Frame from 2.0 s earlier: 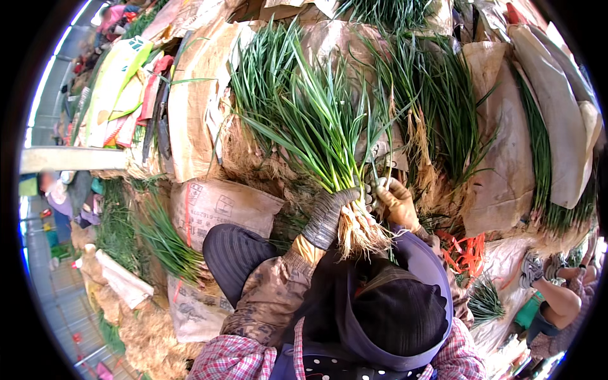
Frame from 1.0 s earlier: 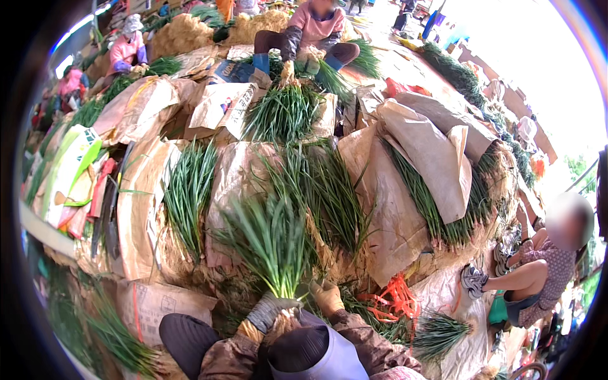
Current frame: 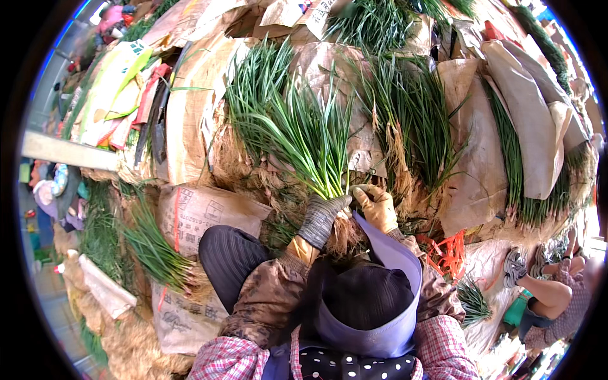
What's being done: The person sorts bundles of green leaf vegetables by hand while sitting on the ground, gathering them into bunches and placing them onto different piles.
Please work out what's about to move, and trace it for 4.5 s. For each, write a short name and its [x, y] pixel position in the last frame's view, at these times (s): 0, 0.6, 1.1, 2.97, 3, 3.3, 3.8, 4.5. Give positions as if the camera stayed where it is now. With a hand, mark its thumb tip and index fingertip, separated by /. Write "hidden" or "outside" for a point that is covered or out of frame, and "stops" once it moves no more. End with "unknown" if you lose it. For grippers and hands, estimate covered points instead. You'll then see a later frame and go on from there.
large bunch of green onions: [318, 160] [308, 159] [315, 161] [327, 163] [327, 163] [335, 162] [333, 162] [292, 150]
left hand: [349, 199]/[344, 194] [344, 195]/[342, 193] [347, 203]/[348, 192] [349, 205]/[347, 207] [349, 206]/[347, 209] [354, 202]/[359, 203] [350, 201]/[356, 205] [322, 183]/[329, 158]
right hand: [356, 192]/[353, 190] [372, 119]/[380, 120] [372, 195]/[371, 190] [359, 185]/[358, 183] [360, 186]/[359, 183] [367, 179]/[365, 181] [375, 233]/[375, 226] [402, 159]/[409, 155]

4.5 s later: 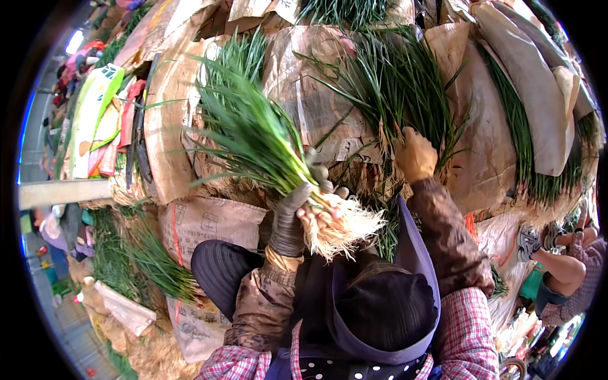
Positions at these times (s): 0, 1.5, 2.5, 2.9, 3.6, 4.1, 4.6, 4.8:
large bunch of green onions: [271, 152] [306, 160] [309, 153] [319, 159] [320, 158] [272, 155] [316, 157] [323, 162]
left hand: [308, 185]/[314, 154] [345, 208]/[347, 201] [346, 198]/[348, 183] [349, 202]/[353, 194] [352, 204]/[357, 196] [289, 209]/[295, 187] [353, 201]/[356, 188] [355, 202]/[359, 189]
right hand: [400, 139]/[407, 134] [364, 144]/[364, 143] [372, 130]/[379, 137] [372, 202]/[371, 198] [376, 163]/[371, 171] [397, 242]/[397, 242] [397, 164]/[403, 164] [373, 214]/[373, 211]

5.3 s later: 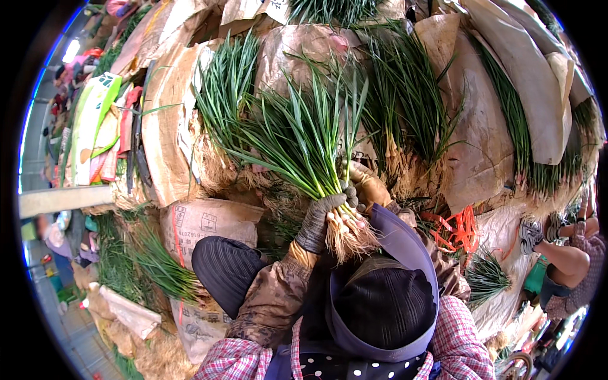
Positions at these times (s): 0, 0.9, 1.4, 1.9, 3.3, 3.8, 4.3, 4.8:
large bunch of green onions: [312, 154] [301, 155] [322, 160] [312, 159] [313, 156] [318, 158] [314, 158] [311, 169]
left hand: [340, 197]/[350, 190] [337, 196]/[346, 183] [349, 203]/[353, 201] [346, 202]/[348, 200] [336, 204]/[352, 197] [344, 206]/[352, 202] [338, 206]/[349, 201] [320, 219]/[344, 204]
right hand: [347, 168]/[343, 167] [383, 133]/[381, 141] [368, 172]/[370, 170] [358, 169]/[360, 159] [359, 154]/[355, 159] [377, 180]/[384, 178] [348, 173]/[347, 172] [360, 156]/[355, 158]

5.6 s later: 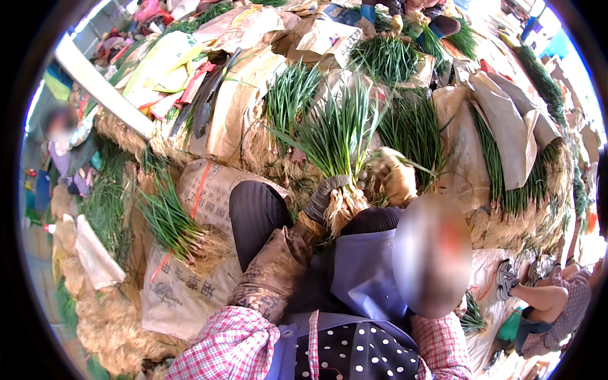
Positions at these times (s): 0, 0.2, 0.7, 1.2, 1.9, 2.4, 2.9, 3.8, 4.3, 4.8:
large bunch of green onions: [340, 147] [321, 142] [273, 133] [228, 142] [179, 229] [174, 217] stops
small bunch of green onions: hidden hidden hidden hidden hidden hidden hidden [396, 145] [379, 160] [388, 179]
left hand: [344, 180]/[362, 177] [330, 177]/[351, 168] [267, 131]/[287, 120] [269, 148]/[270, 143] [190, 232]/[196, 228] [185, 235]/[171, 237] [251, 143]/[241, 124] [386, 187]/[385, 179] [378, 191]/[376, 193] [383, 202]/[380, 207]
right hand: [388, 148]/[385, 151] [426, 144]/[422, 146] [412, 190]/[414, 165] [337, 225]/[336, 239] [383, 215]/[375, 213] [392, 226]/[385, 221] [462, 228]/[464, 215] [391, 149]/[397, 148] [382, 176]/[381, 179] [385, 213]/[387, 215]

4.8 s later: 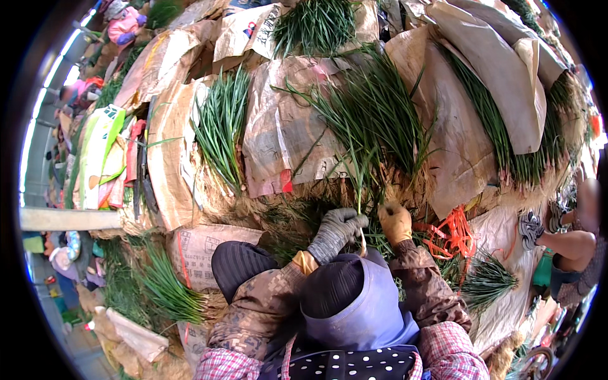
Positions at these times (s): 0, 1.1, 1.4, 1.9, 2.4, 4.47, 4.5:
small bunch of green onions: [359, 185] [324, 167] [318, 169] [324, 169] [332, 164] stops
left hand: [361, 217]/[360, 223] [341, 197]/[344, 196] [336, 192]/[334, 190] [350, 196]/[352, 198] stops
right hand: [372, 217]/[375, 216] [367, 208]/[368, 212] [379, 187]/[383, 176] [356, 223]/[362, 222] [344, 189]/[338, 192] [391, 270]/[394, 269] [391, 281]/[395, 279]

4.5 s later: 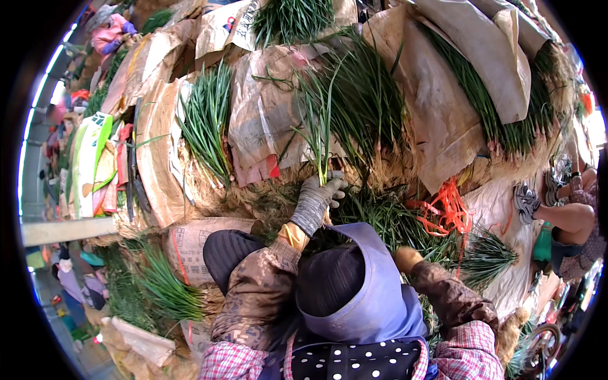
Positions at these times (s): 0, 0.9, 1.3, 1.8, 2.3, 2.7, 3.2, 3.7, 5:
small bunch of green onions: [321, 147] [329, 152] [335, 153] [327, 143] [298, 145] [312, 152] [323, 151] [314, 147] [310, 152]
left hand: [339, 180]/[339, 176] [351, 183]/[349, 179] [352, 182]/[351, 184] [343, 178]/[344, 172] [328, 174]/[332, 167] [342, 182]/[343, 178] [343, 184]/[341, 183] [336, 176]/[334, 177] [328, 182]/[325, 179]
right hand: [388, 261]/[392, 260] [349, 158]/[352, 165] [364, 154]/[366, 165] [344, 157]/[338, 160] [367, 195]/[372, 188] [375, 158]/[379, 155] [348, 167]/[345, 169] [380, 168]/[389, 162] [363, 210]/[369, 202]

